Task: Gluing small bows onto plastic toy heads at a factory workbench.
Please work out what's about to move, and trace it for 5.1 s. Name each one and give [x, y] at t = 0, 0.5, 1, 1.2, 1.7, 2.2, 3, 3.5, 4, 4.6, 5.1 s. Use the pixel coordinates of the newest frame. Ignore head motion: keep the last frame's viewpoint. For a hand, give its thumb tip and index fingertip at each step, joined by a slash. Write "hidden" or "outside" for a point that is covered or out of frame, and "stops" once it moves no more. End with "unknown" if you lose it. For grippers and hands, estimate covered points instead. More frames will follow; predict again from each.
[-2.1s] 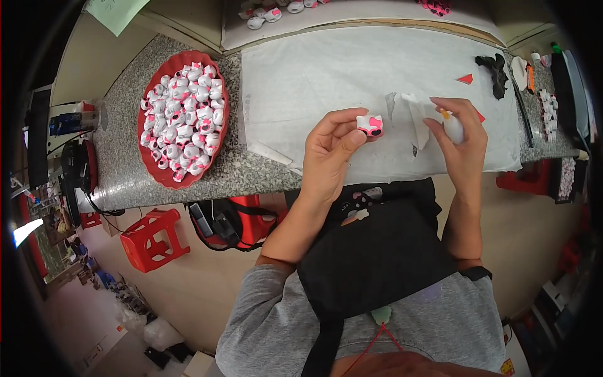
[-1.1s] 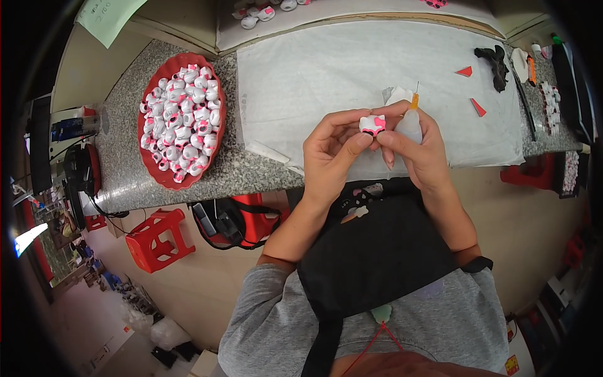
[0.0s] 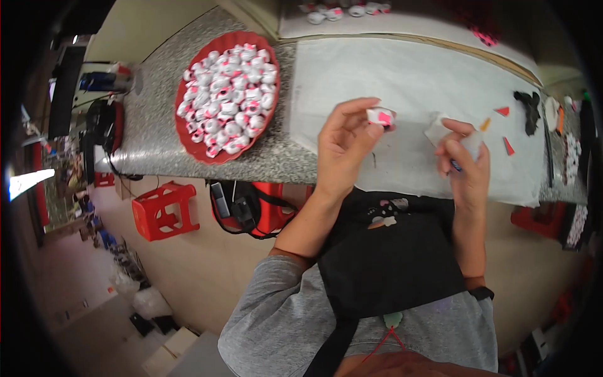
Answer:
glue bottle with orange nozzle: [471, 144] [478, 147] [494, 150] [508, 148] [481, 198] [474, 198] [475, 201] [471, 202] [492, 134] [451, 2] [487, 103]
white toy head with pink bow: hidden hidden [410, 15] [422, 90] [413, 134] [414, 137] [417, 140] [415, 141] [377, 115] [373, 115] [400, 118]
left hand: [376, 127]/[370, 101] [347, 8]/outside [413, 23]/[416, 11] [426, 103]/[427, 76] [416, 150]/[407, 117] [416, 153]/[407, 119] [419, 158]/[412, 123] [417, 158]/[415, 128] [381, 131]/[370, 102] [376, 130]/[363, 101] [400, 134]/[393, 104]
right hand: [451, 143]/[442, 127] [464, 149]/[467, 119] [493, 160]/[492, 131] [506, 158]/[509, 139] [457, 208]/[491, 190] [443, 204]/[484, 189] [449, 207]/[485, 193] [443, 206]/[479, 193] [482, 137]/[498, 125] outside [454, 102]/[455, 99]

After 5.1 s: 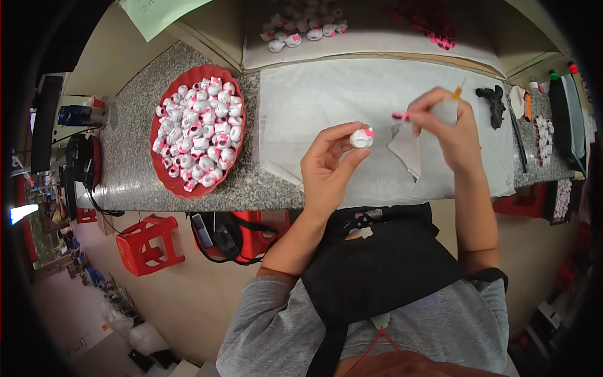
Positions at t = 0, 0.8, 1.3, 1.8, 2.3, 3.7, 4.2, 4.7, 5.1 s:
glue bottle with orange nozzle: [446, 110] [426, 161] [424, 167] [425, 169] [421, 175] [457, 159] [471, 148] [450, 201] [440, 206]
white toy head with pink bow: [362, 138] [381, 156] [391, 168] [391, 166] [389, 180] hidden hidden hidden hidden
white toy head with pink bow: hidden hidden hidden hidden hidden hidden [381, 110] [376, 149] [376, 152]
small pink and black toy accessory: [401, 116] [390, 164] hidden hidden hidden hidden hidden hidden hidden
left hand: [364, 153]/[354, 126] [380, 169]/[379, 144] [382, 178]/[386, 160] [384, 177]/[384, 155] [383, 193]/[381, 172] [347, 25]/[346, 20] [381, 116]/[383, 98] [375, 164]/[367, 131] [375, 166]/[367, 134]
right hand: [414, 114]/[414, 111] [398, 169]/[403, 149] [393, 179]/[393, 157] [395, 178]/[392, 155] [394, 188]/[392, 165] [451, 166]/[453, 146] [469, 158]/[473, 136] [425, 214]/[460, 190] [414, 218]/[450, 197]

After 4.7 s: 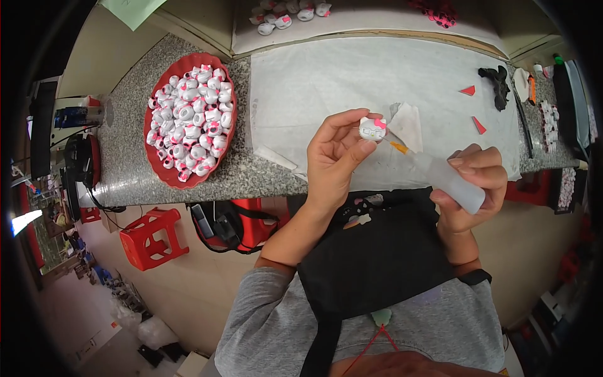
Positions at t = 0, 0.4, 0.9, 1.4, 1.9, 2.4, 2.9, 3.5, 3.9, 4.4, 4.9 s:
glue bottle with orange nozzle: [454, 184] [443, 189] [448, 189] [450, 190] [442, 190] [463, 148] outside outside [416, 5] [425, 118] [438, 131]
white toy head with pink bow: [372, 128] [373, 132] [376, 133] [378, 135] [380, 137] [346, 118] [316, 116] [336, 118] [353, 117] [372, 123] [382, 133]
small pink and black toy accessory: hidden hidden hidden hidden hidden hidden hidden hidden [402, 20] [393, 114] [395, 121]
right hand: [427, 197]/[465, 171] [415, 202]/[454, 179] [421, 198]/[458, 181] [423, 200]/[460, 183] [412, 201]/[451, 182] [438, 152]/[465, 132] outside [390, 2]/outside [405, 19]/[402, 9] [394, 123]/[397, 110] [408, 128]/[413, 123]

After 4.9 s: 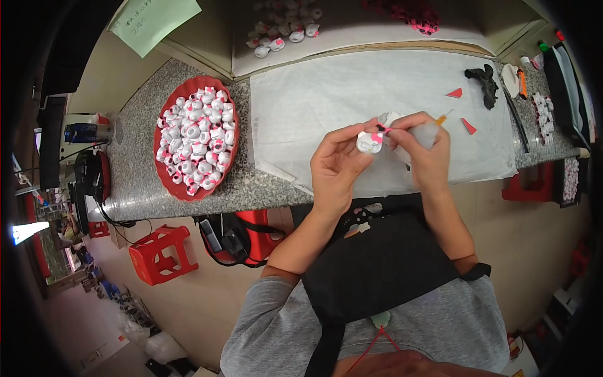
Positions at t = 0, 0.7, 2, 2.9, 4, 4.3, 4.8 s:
glue bottle with orange nozzle: [425, 135] [421, 150] [412, 152] [418, 131] [439, 151] [458, 129] [444, 143]
folded white tissue: [390, 119] [390, 119] [390, 119] [393, 135] [404, 146] [405, 122] [405, 122]
white toy head with pink bow: [369, 141] [374, 145] [378, 153] [354, 142] [337, 133] [175, 146] hidden
white toy head with pink bow: [312, 31] [312, 31] [312, 31] [312, 31] [312, 31] [312, 31] [335, 60]
small pink and black toy accessory: [383, 129] [378, 152] hidden [360, 147] [345, 136] hidden hidden
left hand: [371, 157]/[361, 124] [375, 159]/[371, 132] [376, 168]/[375, 142] [352, 149]/[351, 131] [332, 142]/[330, 125] [187, 140]/[172, 134] [319, 31]/[318, 21]
right hand: [395, 135]/[400, 129] [391, 154]/[398, 139] [386, 161]/[382, 141] [398, 135]/[397, 119] [409, 144]/[410, 135] [439, 121]/[442, 99] [441, 146]/[449, 125]

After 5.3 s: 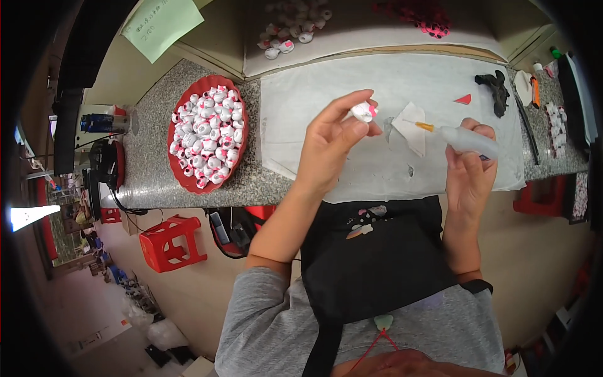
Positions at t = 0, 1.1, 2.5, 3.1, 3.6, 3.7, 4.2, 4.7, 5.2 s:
glue bottle with orange nozzle: [466, 141] [415, 200] [411, 200] [433, 64] [388, 9] [391, 23] [433, 138] [427, 153] [412, 165]
white toy head with pink bow: [364, 112] [346, 152] [348, 153] [306, 131] [307, 135] [308, 135] [365, 140] [380, 154] [376, 164]
small pink and black toy accessory: hidden hidden hidden hidden hidden [376, 24] [391, 136] [383, 158] [382, 172]
left hand: [370, 127]/[367, 98] [363, 167]/[352, 137] [367, 169]/[359, 143] [319, 145]/[305, 124] [323, 149]/[309, 127] [326, 148]/[313, 126] [373, 154]/[363, 127] [378, 163]/[375, 140] [373, 174]/[376, 152]
right hand: [464, 150]/[470, 130] [393, 211]/[425, 191] [390, 211]/[421, 191] [426, 73]/[431, 60] [385, 11]/[380, 3] [387, 30]/[387, 26] [402, 143]/[404, 138] [397, 159]/[401, 153] [382, 179]/[384, 153]

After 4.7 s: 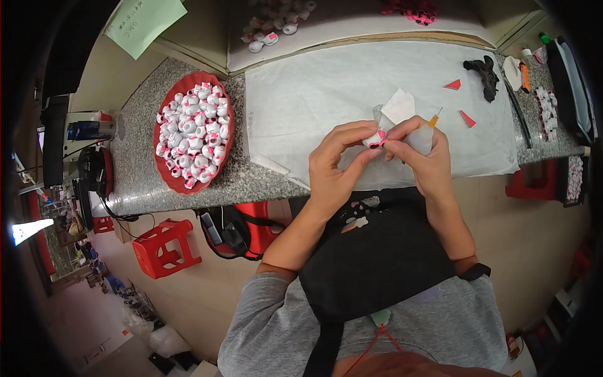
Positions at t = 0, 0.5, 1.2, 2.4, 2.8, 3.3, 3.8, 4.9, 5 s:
glue bottle with orange nozzle: [421, 139] [407, 151] [406, 151] [413, 133] [432, 138] [447, 132] [426, 183] [418, 185] [419, 185]
white toy head with pink bow: hidden hidden hidden hidden [301, 24] [354, 122] [355, 136] stops
small pink and black toy accessory: [376, 145] [376, 159] hidden hidden hidden hidden hidden hidden hidden
left hand: [371, 151]/[367, 127] [367, 162]/[369, 140] [365, 163]/[366, 141] [290, 30]/[283, 17] [306, 30]/[301, 15] [357, 134]/[354, 114] [359, 150]/[345, 120] [361, 154]/[350, 124] [363, 154]/[350, 125]
right hand: [390, 146]/[395, 140] [377, 168]/[377, 140] [380, 162]/[372, 140] [392, 142]/[392, 104] [422, 147]/[425, 112] [444, 142]/[447, 121] [403, 197]/[437, 171] [395, 197]/[429, 177] [395, 198]/[429, 177]

